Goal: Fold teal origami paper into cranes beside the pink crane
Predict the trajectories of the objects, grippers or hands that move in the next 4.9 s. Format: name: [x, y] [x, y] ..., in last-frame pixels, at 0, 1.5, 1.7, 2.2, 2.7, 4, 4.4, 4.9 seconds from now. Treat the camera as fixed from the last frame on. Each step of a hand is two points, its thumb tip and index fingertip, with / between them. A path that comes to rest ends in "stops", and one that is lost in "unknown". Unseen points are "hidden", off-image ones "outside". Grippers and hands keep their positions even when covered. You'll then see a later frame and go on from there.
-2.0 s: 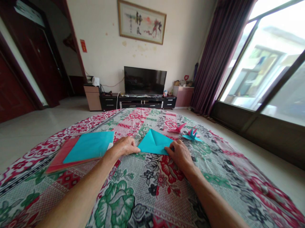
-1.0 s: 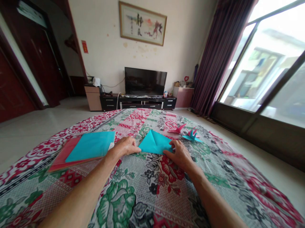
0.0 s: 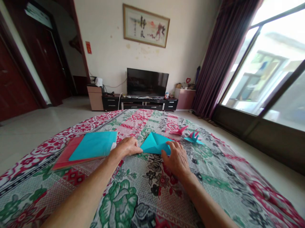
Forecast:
left hand: [140, 151]/[136, 151] [142, 151]/[150, 152] [143, 151]/[150, 152] [144, 152]/[150, 150] [144, 152]/[148, 152] [143, 155]/[142, 157] [146, 155]/[142, 158] [142, 158]/[143, 160]
right hand: [164, 151]/[165, 146] [167, 154]/[165, 158] [165, 154]/[162, 152] [151, 171]/[152, 158] [157, 161]/[156, 160] [169, 151]/[168, 151] [168, 147]/[168, 152] [165, 147]/[165, 148]

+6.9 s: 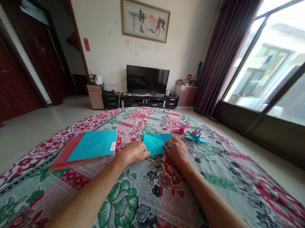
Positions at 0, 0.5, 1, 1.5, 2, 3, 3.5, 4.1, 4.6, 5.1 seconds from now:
left hand: [149, 154]/[141, 158] [147, 153]/[139, 159] [143, 155]/[140, 161] [141, 158]/[137, 161] [144, 158]/[138, 160] [141, 156]/[136, 160] [139, 158]/[135, 159] [137, 159]/[133, 160] stops
right hand: [165, 145]/[165, 146] [162, 144]/[163, 145] [154, 150]/[163, 146] [152, 150]/[163, 147] [152, 150]/[163, 147] [151, 152]/[154, 150] [147, 154]/[153, 150] [145, 154]/[152, 150] stops

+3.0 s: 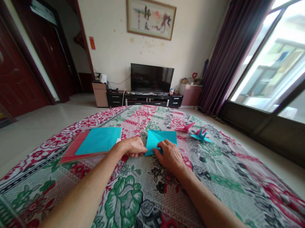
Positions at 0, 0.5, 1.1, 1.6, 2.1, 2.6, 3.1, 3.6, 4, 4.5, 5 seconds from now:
left hand: [146, 153]/[141, 157] [144, 155]/[139, 156] [141, 156]/[137, 157] [139, 155]/[137, 157] [140, 154]/[137, 156] [144, 154]/[138, 156] [143, 155]/[137, 156] [142, 155]/[138, 156] [142, 154]/[138, 155] [142, 154]/[138, 156] [148, 153]/[141, 155]
right hand: [155, 149]/[158, 148] [152, 151]/[157, 148] [150, 152]/[156, 148] [148, 152]/[157, 148] [149, 150]/[156, 147] [152, 152]/[156, 148] [150, 153]/[156, 148] [149, 154]/[156, 148] stops

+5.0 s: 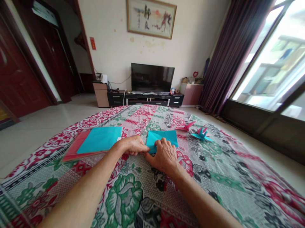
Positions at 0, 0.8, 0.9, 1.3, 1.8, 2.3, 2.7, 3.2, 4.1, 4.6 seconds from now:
left hand: [148, 152]/[141, 154] [148, 152]/[141, 155] [148, 152]/[141, 155] [147, 152]/[141, 155] [152, 148]/[146, 150] [149, 149]/[150, 150] [150, 152]/[150, 152] [150, 153]/[151, 151] [148, 153]/[155, 151] [149, 153]/[154, 151]
right hand: [147, 151]/[156, 146] [148, 154]/[156, 146] [155, 149]/[158, 146] [157, 149]/[160, 146] [157, 148]/[160, 146] [157, 148]/[159, 145] [157, 148]/[160, 146] [158, 148]/[160, 146] [169, 145]/[167, 145] [157, 149]/[168, 144]

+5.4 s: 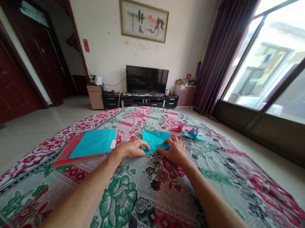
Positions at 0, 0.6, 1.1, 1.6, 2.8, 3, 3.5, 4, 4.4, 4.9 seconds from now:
teal origami paper sheet: [155, 141] [156, 141] [155, 141] [153, 141] [154, 142] [154, 142] [153, 141] [152, 142] [150, 143] [149, 143]
left hand: [143, 155]/[149, 152] [143, 155]/[149, 152] [144, 152]/[149, 151] [139, 144]/[149, 145] [141, 147]/[148, 148] [140, 146]/[148, 148] [144, 149]/[148, 150] [139, 145]/[142, 143] [132, 145]/[138, 145] [131, 143]/[137, 145]
right hand: [159, 149]/[165, 143] [168, 145]/[167, 144] [164, 143]/[161, 139] [161, 151]/[152, 146] [162, 152]/[160, 152] [162, 151]/[159, 152] [159, 152]/[159, 151] [159, 156]/[158, 149] [155, 156]/[156, 152] [153, 164]/[153, 155]

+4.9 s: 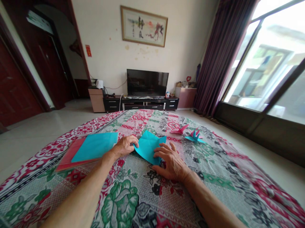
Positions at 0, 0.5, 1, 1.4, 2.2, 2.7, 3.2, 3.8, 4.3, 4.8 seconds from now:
left hand: [132, 147]/[138, 149] [131, 144]/[137, 143] [132, 148]/[139, 150] [129, 149]/[137, 152] [129, 149]/[134, 153] [139, 153]/[138, 154] [141, 152]/[139, 154] [144, 152]/[139, 154] stops
right hand: [154, 168]/[154, 159] [152, 170]/[151, 155] [159, 164]/[153, 162] [157, 157]/[155, 156] [159, 151]/[161, 156] [163, 149]/[163, 152] [161, 149]/[164, 151] [165, 146]/[165, 152] stops

